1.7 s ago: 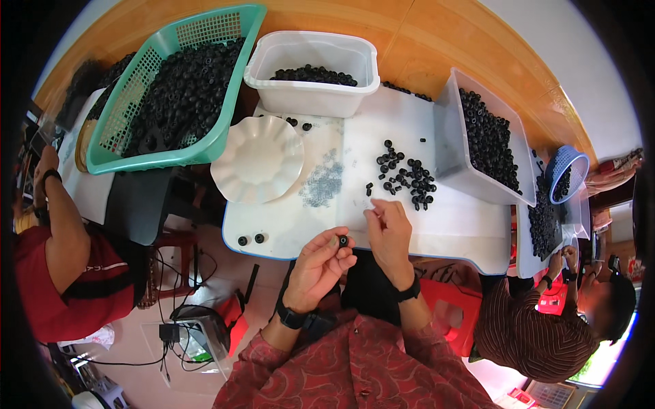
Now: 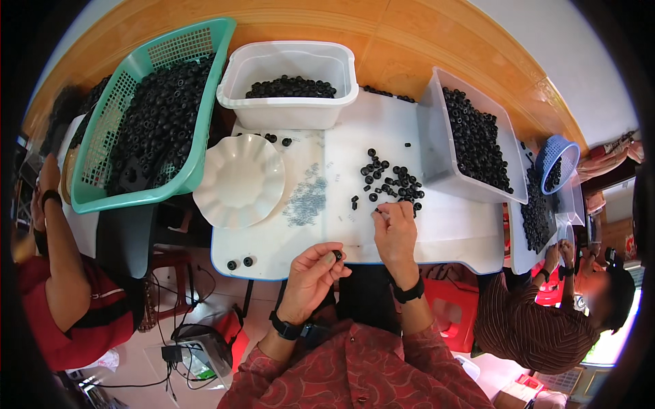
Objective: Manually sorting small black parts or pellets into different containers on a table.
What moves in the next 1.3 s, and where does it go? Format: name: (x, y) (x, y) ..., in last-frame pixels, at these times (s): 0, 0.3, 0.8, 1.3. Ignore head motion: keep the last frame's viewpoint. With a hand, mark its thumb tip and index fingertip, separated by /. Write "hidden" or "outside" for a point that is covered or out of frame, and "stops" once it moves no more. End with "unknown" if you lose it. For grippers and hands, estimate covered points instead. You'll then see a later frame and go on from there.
right hand: (380, 214)/(382, 209) (377, 219)/(379, 210) (360, 254)/(356, 247) (358, 258)/(355, 253)

